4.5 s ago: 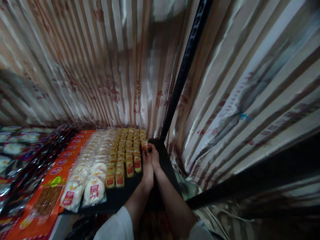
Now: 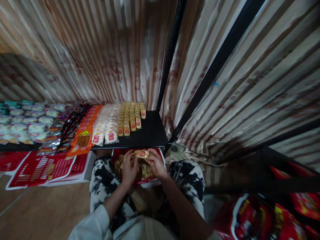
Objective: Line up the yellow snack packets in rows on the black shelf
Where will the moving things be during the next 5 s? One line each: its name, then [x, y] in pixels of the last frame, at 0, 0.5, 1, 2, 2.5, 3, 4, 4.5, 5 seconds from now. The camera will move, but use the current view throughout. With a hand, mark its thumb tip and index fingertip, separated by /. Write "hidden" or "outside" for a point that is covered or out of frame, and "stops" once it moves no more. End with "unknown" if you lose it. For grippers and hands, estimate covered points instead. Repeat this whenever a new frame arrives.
yellow snack packet with red label: [142, 154] [145, 152] [149, 126] [146, 118] [145, 118] stops
left hand: [135, 158]/[136, 155] [140, 148]/[143, 146] [148, 130]/[148, 127] unknown
right hand: [149, 156]/[148, 152] [145, 152]/[144, 148] [152, 127]/[151, 124] [146, 118]/[147, 114] [145, 118]/[146, 115] [147, 118]/[147, 114] [142, 166]/[138, 163] [138, 168]/[135, 167] [142, 161]/[141, 162]

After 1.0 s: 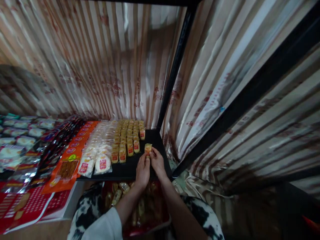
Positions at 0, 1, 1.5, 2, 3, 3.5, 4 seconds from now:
yellow snack packet with red label: [148, 149] [145, 137] [143, 138] [142, 136] stops
right hand: [151, 152]/[150, 148] [145, 140]/[146, 134] [144, 140]/[145, 135] [146, 140]/[146, 134] [138, 206]/[133, 200] [133, 207]/[130, 203] [138, 197]/[137, 197]

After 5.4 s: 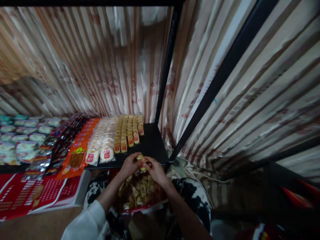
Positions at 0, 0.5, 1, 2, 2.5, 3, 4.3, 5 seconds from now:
yellow snack packet with red label: [142, 163] [145, 137] [143, 133] stops
yellow snack packet with red label: hidden hidden hidden hidden hidden hidden [147, 180] [146, 154]
left hand: [141, 161]/[141, 154] [146, 140]/[144, 136] [145, 138]/[143, 134] unknown
right hand: [145, 165]/[142, 158] [146, 138]/[147, 136] [145, 135]/[144, 132] [145, 138]/[143, 131] [148, 148]/[147, 145] [153, 184]/[152, 185] [149, 176]/[149, 170] [147, 156]/[147, 150]

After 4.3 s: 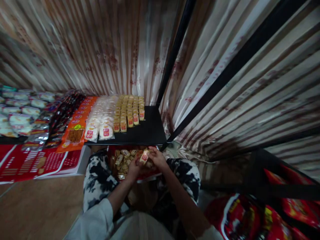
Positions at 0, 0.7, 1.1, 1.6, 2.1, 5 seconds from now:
yellow snack packet with red label: [145, 157] [146, 134] [145, 118] stops
left hand: [144, 162]/[143, 157] [142, 142]/[140, 136] [144, 129]/[145, 124] [142, 127]/[143, 121] [142, 127]/[144, 121] unknown
right hand: [147, 154]/[147, 149] [146, 136]/[147, 131] [146, 122]/[146, 116] [144, 120]/[145, 115] [144, 121]/[144, 116] [150, 153]/[148, 148]

